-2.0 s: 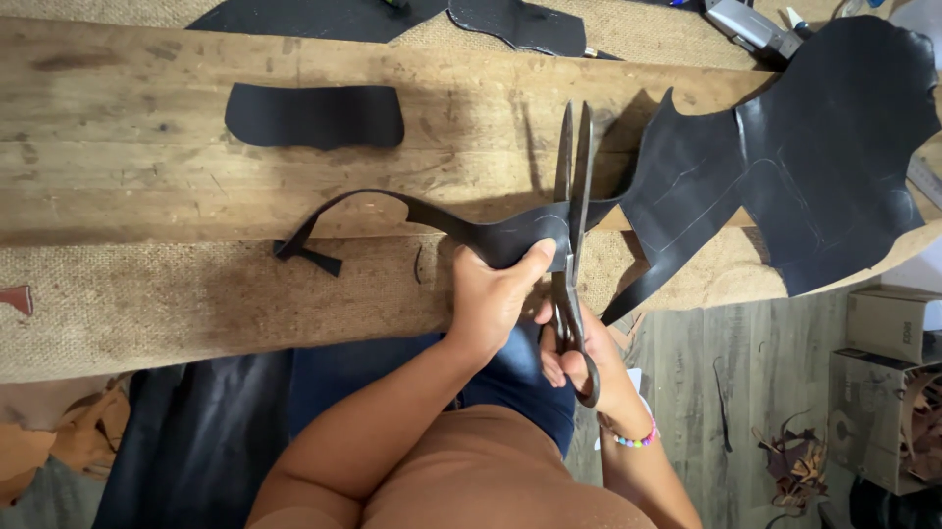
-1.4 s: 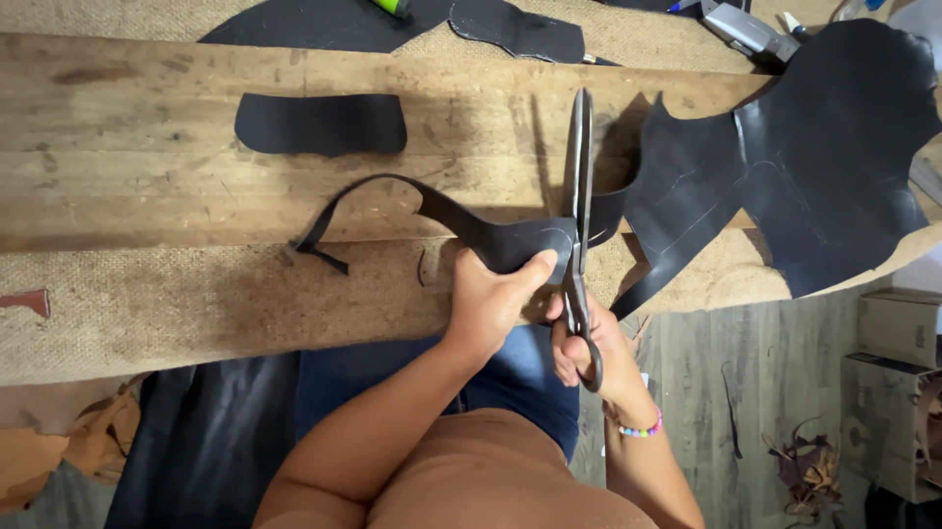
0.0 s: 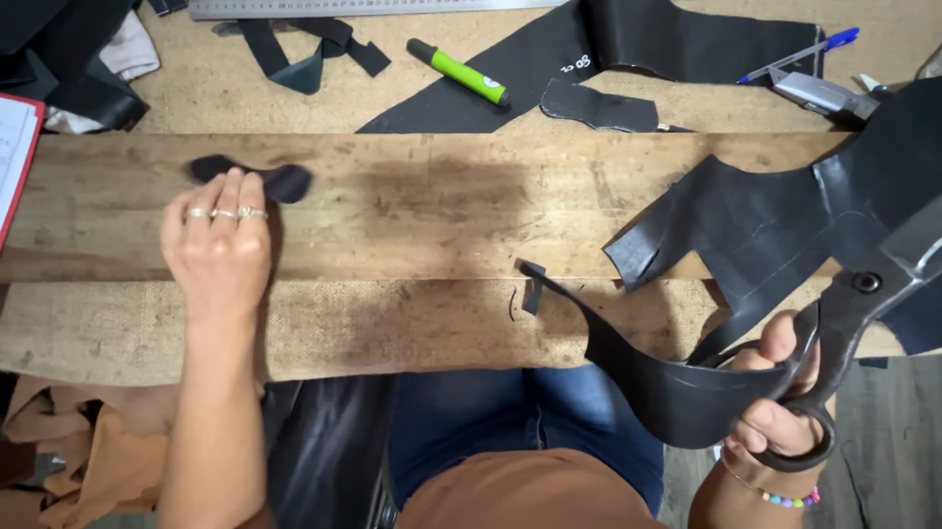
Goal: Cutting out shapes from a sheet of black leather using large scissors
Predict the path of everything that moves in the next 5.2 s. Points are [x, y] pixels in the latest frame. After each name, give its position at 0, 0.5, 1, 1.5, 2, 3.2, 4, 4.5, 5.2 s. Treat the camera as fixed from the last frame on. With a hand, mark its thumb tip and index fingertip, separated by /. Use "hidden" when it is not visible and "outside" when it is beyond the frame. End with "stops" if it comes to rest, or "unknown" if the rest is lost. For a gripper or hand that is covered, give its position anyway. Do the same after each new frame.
large metal scissors: [865, 291] [869, 262] [896, 269] [900, 267] [884, 279] [646, 287] [577, 311] [589, 315] [588, 316]
black leather piece with long thin tail: [670, 394] [677, 335] [671, 328] [671, 332] [666, 343] [507, 261] stops
left hand: [239, 176]/[253, 178] [523, 374]/[533, 355] [595, 339]/[600, 334] [552, 413]/[559, 407] [526, 367]/[536, 357] [554, 289]/[546, 277] [565, 302]/[555, 295] stops
right hand: [749, 405]/[773, 356] [766, 357]/[785, 285] [761, 363]/[784, 329] [756, 363]/[778, 331] [738, 372]/[783, 331] [638, 396]/[603, 348] [586, 415]/[534, 381] [596, 426]/[553, 367] [590, 429]/[559, 371]

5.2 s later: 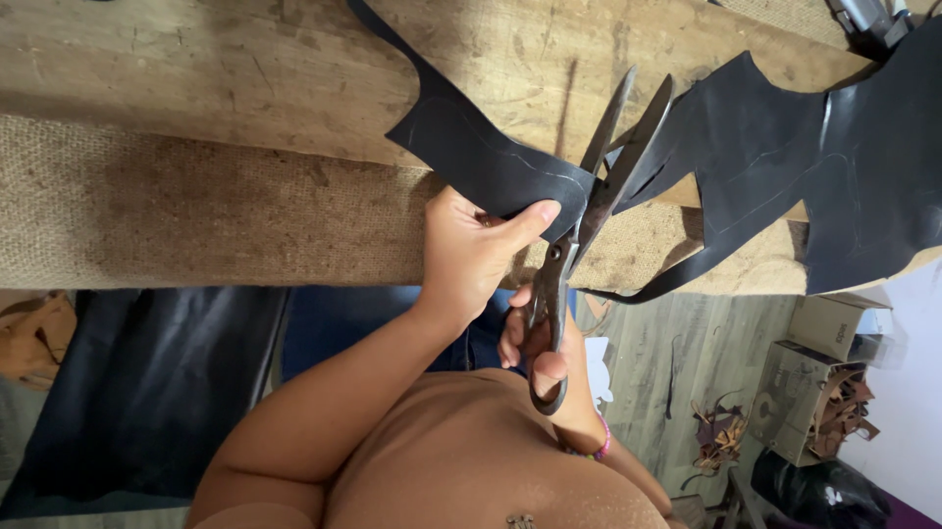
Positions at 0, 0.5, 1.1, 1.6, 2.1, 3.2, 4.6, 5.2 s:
large metal scissors: [568, 238] [569, 242] [561, 253] [561, 257] [561, 263] [559, 274] [555, 280] [564, 279]
black leather piece with long thin tail: [480, 157] [482, 158] [476, 155] [480, 154] [480, 154] [483, 164] [485, 179] [492, 180]
left hand: [554, 221]/[537, 200] [553, 207]/[537, 183] [550, 231]/[541, 226] [553, 237]/[547, 235] [554, 228]/[538, 236] [551, 239]/[522, 245] [530, 259]/[503, 260] [515, 227]/[494, 219]
right hand: [561, 378]/[515, 297] [558, 378]/[517, 304] [560, 401]/[511, 316] [563, 397]/[512, 318] [559, 395]/[512, 335] [585, 404]/[517, 353] [602, 402]/[527, 359] [610, 395]/[549, 351]

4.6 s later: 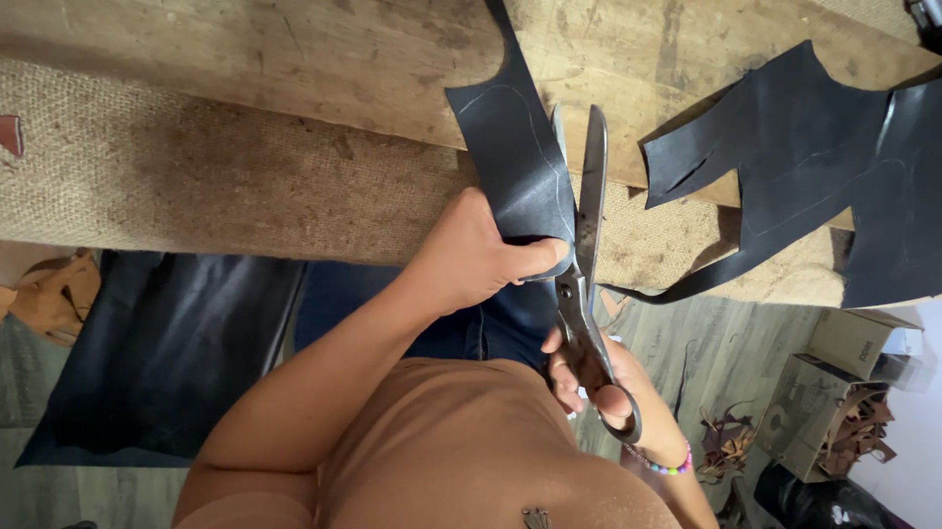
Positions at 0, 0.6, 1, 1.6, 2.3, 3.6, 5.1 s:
black leather piece with long thin tail: [514, 159] [520, 160] [524, 158] [522, 163] [520, 161] [524, 163] [531, 172]
left hand: [555, 247]/[527, 245] [541, 211]/[520, 202] [534, 208]/[521, 208] [533, 212]/[517, 210] [534, 227]/[514, 244] [543, 229]/[512, 251] [545, 211]/[518, 230]
right hand: [620, 401]/[542, 350] [629, 394]/[565, 344] [630, 391]/[555, 347] [625, 393]/[565, 351] [637, 410]/[551, 336] [622, 385]/[542, 322] [604, 381]/[544, 326]

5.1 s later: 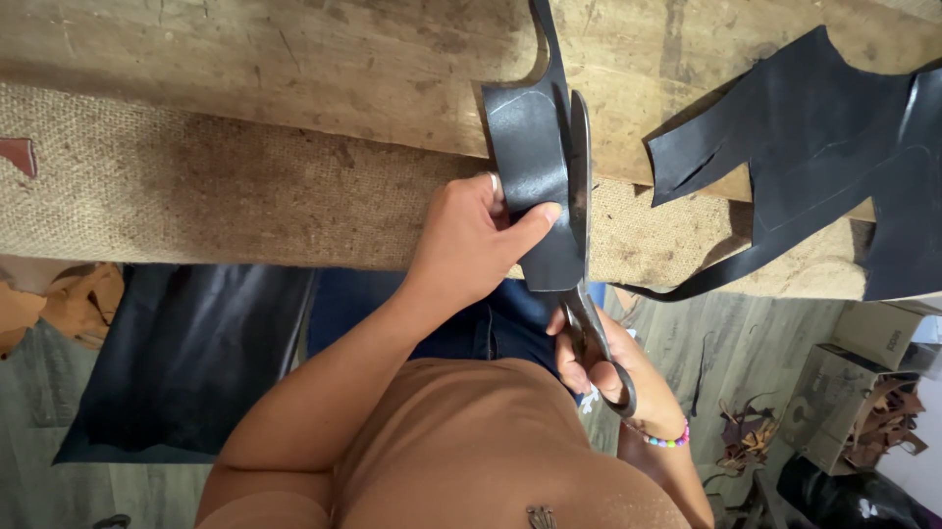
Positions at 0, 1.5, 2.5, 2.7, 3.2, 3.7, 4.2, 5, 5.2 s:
large metal scissors: [583, 260] [584, 244] [581, 242] [581, 240] [577, 238] [577, 238] [583, 238] [576, 252] [578, 252]
black leather piece with long thin tail: [531, 173] [539, 180] [538, 183] [538, 184] [535, 178] [542, 191] [538, 187] [535, 201] [537, 201]
left hand: [547, 212]/[520, 232] [555, 222]/[532, 247] [558, 223]/[532, 255] [558, 219]/[534, 248] [544, 199]/[525, 228] [554, 209]/[514, 241] [546, 209]/[530, 233] [544, 216]/[518, 240] [542, 217]/[520, 241]
right hand: [610, 383]/[550, 327] [619, 388]/[541, 320] [592, 376]/[537, 318] [581, 371]/[533, 323] [581, 378]/[528, 316] [565, 363]/[521, 308] [618, 377]/[521, 301] [651, 388]/[564, 333] [651, 383]/[581, 339]

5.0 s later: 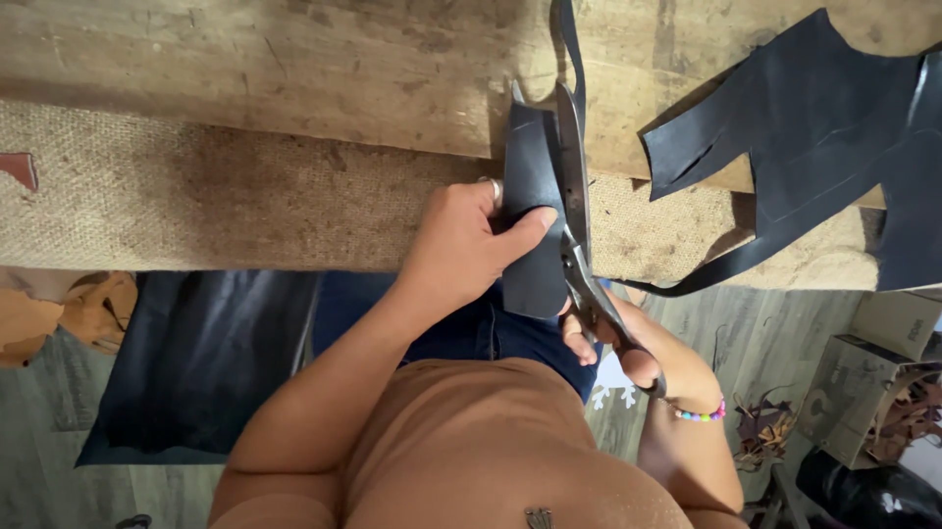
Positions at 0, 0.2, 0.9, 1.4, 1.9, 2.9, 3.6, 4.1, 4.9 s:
left hand: [542, 214]/[517, 238] [540, 215]/[519, 240] [541, 217]/[511, 244] [541, 215]/[518, 240] [539, 215]/[521, 241] [536, 221]/[517, 243] [550, 219]/[539, 226] [554, 215]/[541, 225] [560, 201]/[542, 214]
right hand: [653, 387]/[566, 332] [653, 382]/[583, 337] [651, 378]/[574, 327] [641, 375]/[565, 327] [625, 372]/[563, 327] [615, 373]/[552, 321] [632, 383]/[540, 307] [616, 370]/[536, 299] [619, 368]/[554, 302]

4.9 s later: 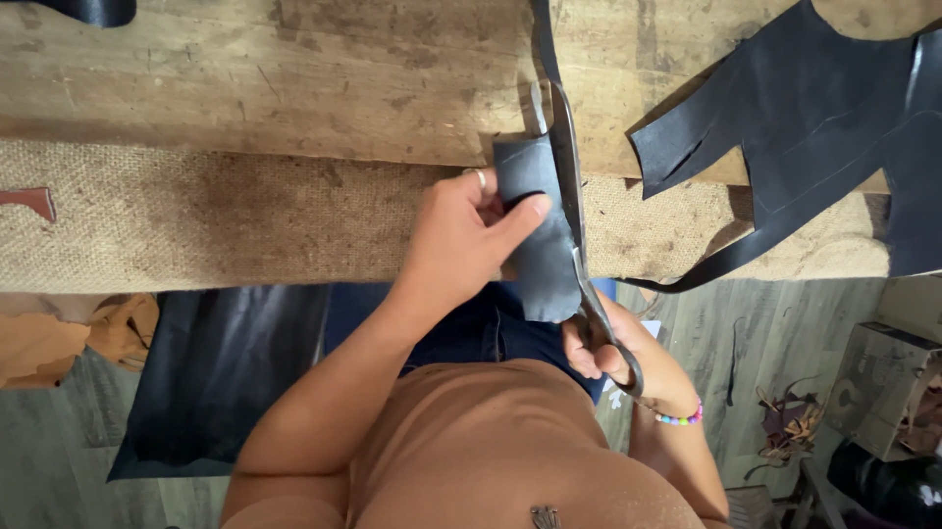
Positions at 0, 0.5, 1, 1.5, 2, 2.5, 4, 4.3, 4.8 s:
black leather piece with long thin tail: [534, 215] [546, 235] [546, 241] [544, 239] [542, 252] [539, 252] [534, 259] [527, 261] [520, 267]
left hand: [548, 205]/[533, 219] [547, 221]/[532, 232] [547, 221]/[535, 234] [544, 209]/[531, 224] [536, 214]/[525, 221] [534, 214]/[526, 220] [540, 217]/[529, 230] [537, 220]/[530, 231] [536, 231]/[528, 240]
right hand: [614, 368]/[551, 305] [624, 381]/[549, 325] [607, 373]/[549, 326] [599, 376]/[540, 317] [598, 388]/[535, 342] [583, 387]/[540, 344] [568, 383]/[519, 321] [563, 391]/[522, 320] [566, 399]/[530, 303]

